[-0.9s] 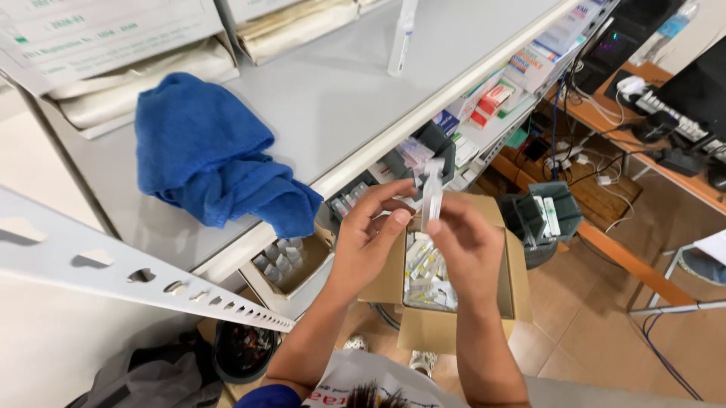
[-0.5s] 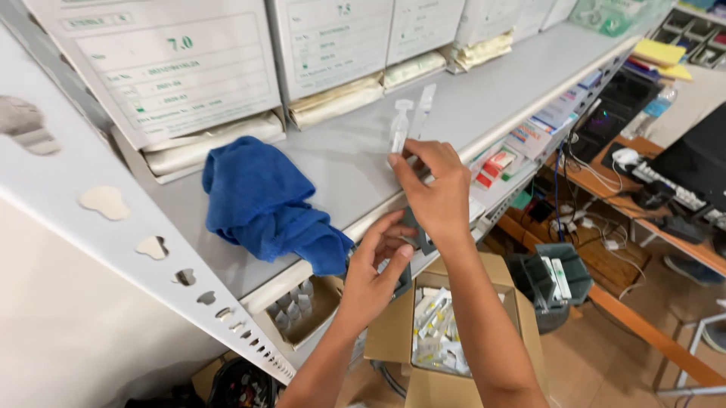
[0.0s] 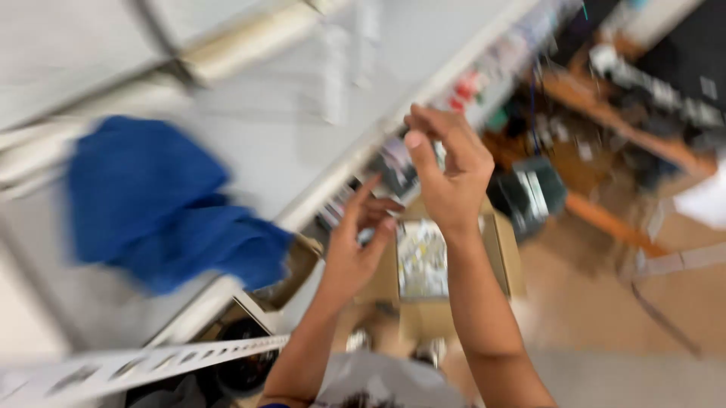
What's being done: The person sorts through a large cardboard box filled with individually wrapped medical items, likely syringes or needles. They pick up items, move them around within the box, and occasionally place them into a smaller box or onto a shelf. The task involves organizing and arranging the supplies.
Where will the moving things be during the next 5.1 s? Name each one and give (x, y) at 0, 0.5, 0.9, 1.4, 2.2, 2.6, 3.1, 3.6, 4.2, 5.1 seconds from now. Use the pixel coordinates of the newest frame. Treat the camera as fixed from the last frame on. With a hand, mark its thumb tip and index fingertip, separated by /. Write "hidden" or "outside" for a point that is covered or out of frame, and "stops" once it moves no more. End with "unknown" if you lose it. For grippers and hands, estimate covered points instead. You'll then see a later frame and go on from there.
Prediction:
left hand: (392, 224)/(378, 180) (404, 284)/(404, 276) (398, 289)/(402, 285) (406, 291)/(408, 288) (393, 260)/(392, 259) (396, 262)/(403, 268) (430, 298)/(436, 295) (409, 285)/(414, 282) (395, 281)/(404, 279) (401, 276)/(400, 270)
right hand: (415, 138)/(421, 115) (432, 291)/(430, 275) (431, 299)/(430, 290) (432, 304)/(428, 296) (434, 307)/(429, 298) (433, 306)/(429, 297) (422, 311)/(425, 304) (420, 309)/(426, 304) (420, 314)/(424, 309) (418, 317)/(423, 314)

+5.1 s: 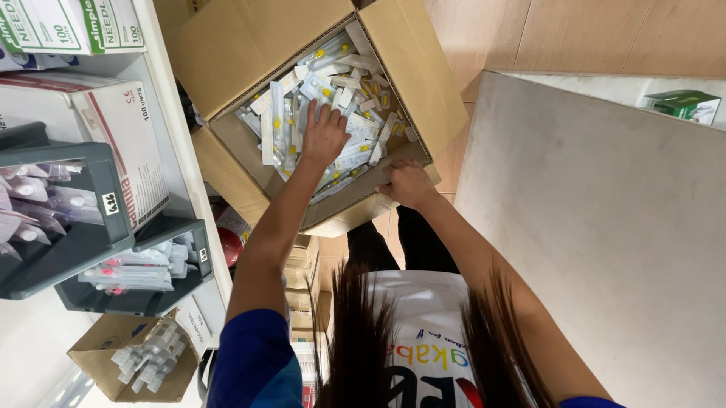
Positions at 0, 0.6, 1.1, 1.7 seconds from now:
wrapped needle with yellow hub: (326, 95) (346, 152) (300, 332) (213, 384)
left hand: (343, 131)/(339, 121) (352, 164)/(363, 160) (315, 313)/(332, 314) (238, 364)/(252, 366)
right hand: (378, 191)/(387, 176) (402, 154)/(394, 143) (326, 291)/(324, 277) (217, 371)/(207, 363)

